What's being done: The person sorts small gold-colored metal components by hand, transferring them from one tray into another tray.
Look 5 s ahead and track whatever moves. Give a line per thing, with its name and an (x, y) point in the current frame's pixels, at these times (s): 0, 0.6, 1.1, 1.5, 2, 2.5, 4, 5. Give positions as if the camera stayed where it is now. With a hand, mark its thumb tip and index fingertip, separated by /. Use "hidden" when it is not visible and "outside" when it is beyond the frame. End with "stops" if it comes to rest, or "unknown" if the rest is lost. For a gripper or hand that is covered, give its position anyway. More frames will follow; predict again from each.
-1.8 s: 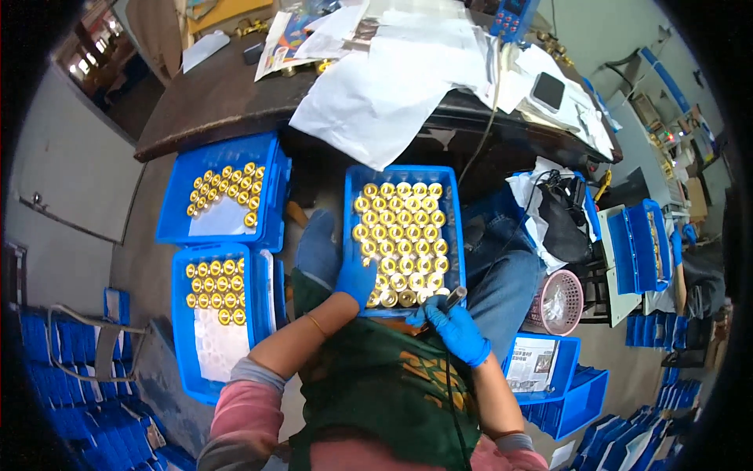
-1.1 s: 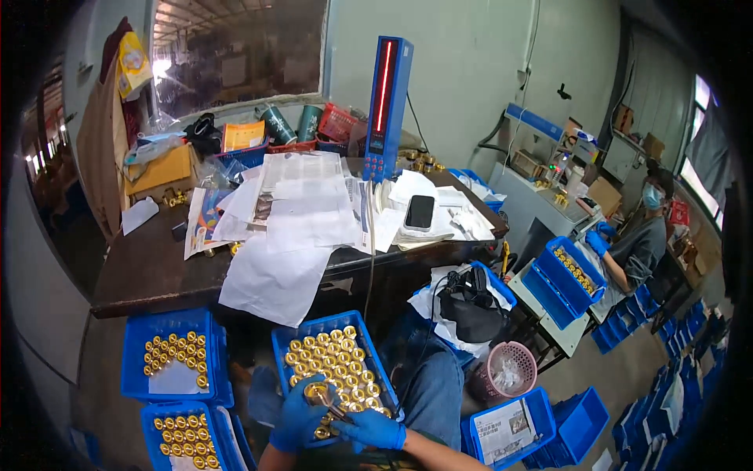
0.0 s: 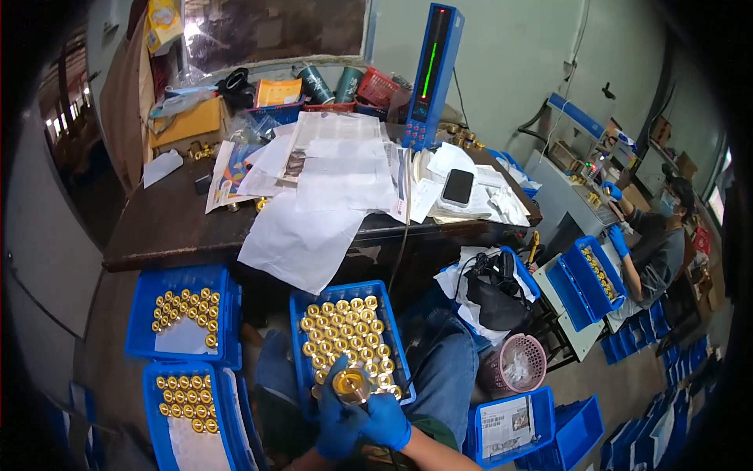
corded metal gauge probe: (362, 400) (350, 399) (370, 393) (362, 408) (360, 401) (352, 378) (348, 383) (365, 390)
small brass fitting: (349, 385) (228, 399) (186, 424) stops
small brass fitting: hidden hidden hidden (317, 357) (336, 358) (340, 366) (173, 426) (172, 424)
left hand: (359, 400)/(337, 364) (243, 410)/(220, 388) (190, 429)/(166, 403) (325, 378)/(326, 374) (332, 365)/(332, 359) (345, 381)/(346, 351) (181, 423)/(159, 401) (326, 355)/(328, 357)
right hand: (342, 411)/(344, 393) (342, 417)/(351, 420) (360, 406)/(369, 421) (353, 427)/(356, 430) (353, 414)/(358, 423) (343, 398)/(342, 402) (344, 399)/(353, 408) (359, 407)/(366, 419)

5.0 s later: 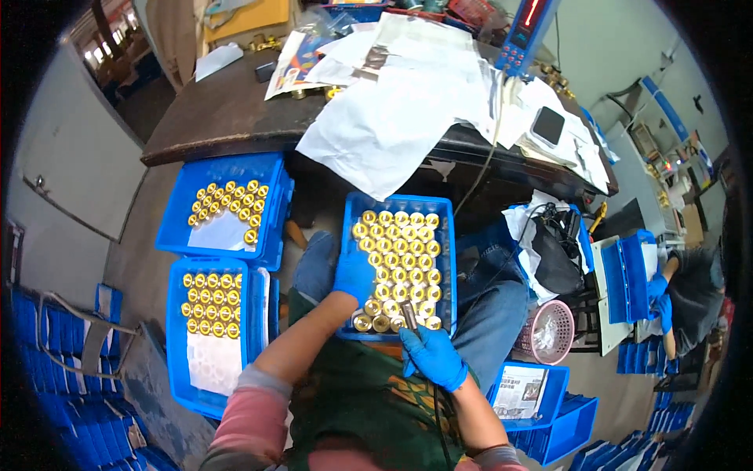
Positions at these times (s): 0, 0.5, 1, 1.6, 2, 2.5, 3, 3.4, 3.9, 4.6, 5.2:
corded metal gauge probe: (411, 318) (409, 298) (411, 312) (371, 307) (388, 315) (404, 307) (398, 324) (406, 302) (406, 308) (400, 317) (393, 315)
small brass fitting: hidden (409, 281) (406, 290) (355, 296) (218, 350) (239, 343) stops
small brass fitting: hidden hidden hidden hidden hidden hidden (356, 235) (405, 271) (400, 288) (396, 301) (212, 340)
left hand: (374, 268)/(375, 271) (408, 300)/(417, 279) (416, 305)/(425, 271) (369, 318)/(352, 284) (232, 348)/(212, 318) (240, 336)/(229, 316) (366, 246)/(364, 229) (405, 295)/(413, 258) (403, 305)/(405, 276) (403, 321)/(394, 270) (226, 343)/(202, 313)
right hand: (400, 335)/(402, 350) (401, 313)/(392, 331) (391, 321)/(395, 314) (365, 336)/(373, 333) (382, 331)/(388, 344) (399, 320)/(405, 340) (394, 337)/(397, 353) (399, 316)/(393, 335) (393, 317)/(398, 320) (387, 327)/(384, 328) (389, 330)/(392, 345)

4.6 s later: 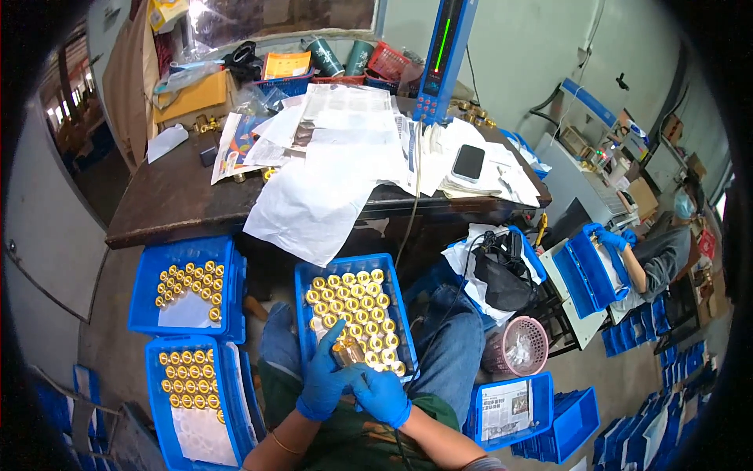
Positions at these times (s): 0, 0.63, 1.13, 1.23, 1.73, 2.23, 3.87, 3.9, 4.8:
corded metal gauge probe: (358, 366) (351, 365) (356, 364) (358, 364) (351, 383) (342, 363) (352, 368) (352, 368) (359, 374)
small brass fitting: (347, 352) (194, 413) (207, 417) stops
small brass fitting: hidden hidden hidden hidden (325, 322) (334, 333) (196, 393) (191, 398) (195, 416)
left hand: (359, 368)/(341, 326) (207, 415)/(180, 389) (217, 422)/(188, 394) (216, 423)/(191, 397) (347, 340)/(338, 337) (329, 343)/(328, 325) (221, 399)/(196, 375) (209, 406)/(184, 383) (326, 323)/(325, 325)
right hand: (348, 377)/(347, 379) (350, 379)/(357, 392) (356, 374)/(363, 392) (357, 373)/(366, 391) (349, 397)/(356, 405) (346, 371)/(348, 388) (346, 387)/(353, 394) (349, 384)/(357, 393) (355, 386)/(361, 398)

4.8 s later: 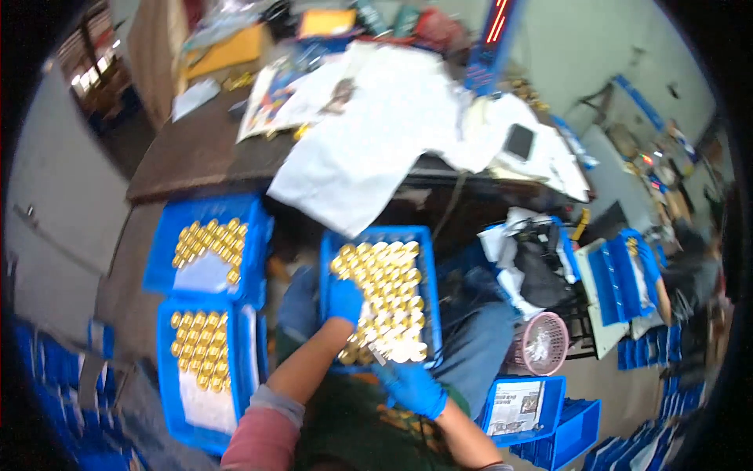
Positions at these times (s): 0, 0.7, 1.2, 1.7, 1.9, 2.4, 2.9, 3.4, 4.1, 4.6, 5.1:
corded metal gauge probe: (380, 358) (372, 332) (387, 335) (391, 351) (385, 355) (376, 341) (377, 346) (369, 351) (381, 334) (386, 347) (396, 355)
small brass fitting: (344, 276) (364, 316) (384, 322) (389, 334) (380, 339) (195, 366) (191, 372) (188, 378) stops
small brass fitting: hidden hidden hidden hidden hidden hidden hidden (341, 264) (371, 317) (378, 332) (393, 332)
left hand: (352, 295)/(351, 296) (371, 335)/(374, 309) (378, 339)/(374, 308) (384, 342)/(379, 305) (379, 348)/(363, 308) (212, 369)/(193, 349) (206, 356)/(191, 333) (346, 281)/(343, 283) (377, 330)/(384, 308) (389, 339)/(407, 314) (391, 330)/(387, 305)
right hand: (375, 371)/(378, 382) (366, 348)/(360, 355) (372, 351)/(382, 347) (373, 356)/(377, 339) (367, 361)/(373, 349) (372, 354)/(376, 370) (371, 360)/(375, 367) (367, 365)/(371, 374) (371, 347)/(372, 346) (378, 352)/(371, 362) (377, 357)/(375, 340)

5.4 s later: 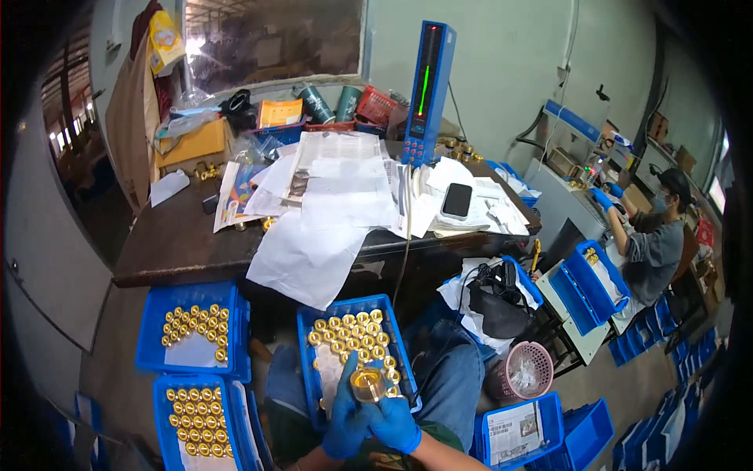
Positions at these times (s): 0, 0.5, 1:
corded metal gauge probe: (378, 402) (352, 390) (359, 393)
small brass fitting: (368, 384) (214, 401) hidden
left hand: (365, 396)/(351, 361) (227, 414)/(205, 392) (178, 451)/(164, 425)
right hand: (358, 409)/(356, 398) (349, 408)/(356, 416) (360, 407)/(365, 419)

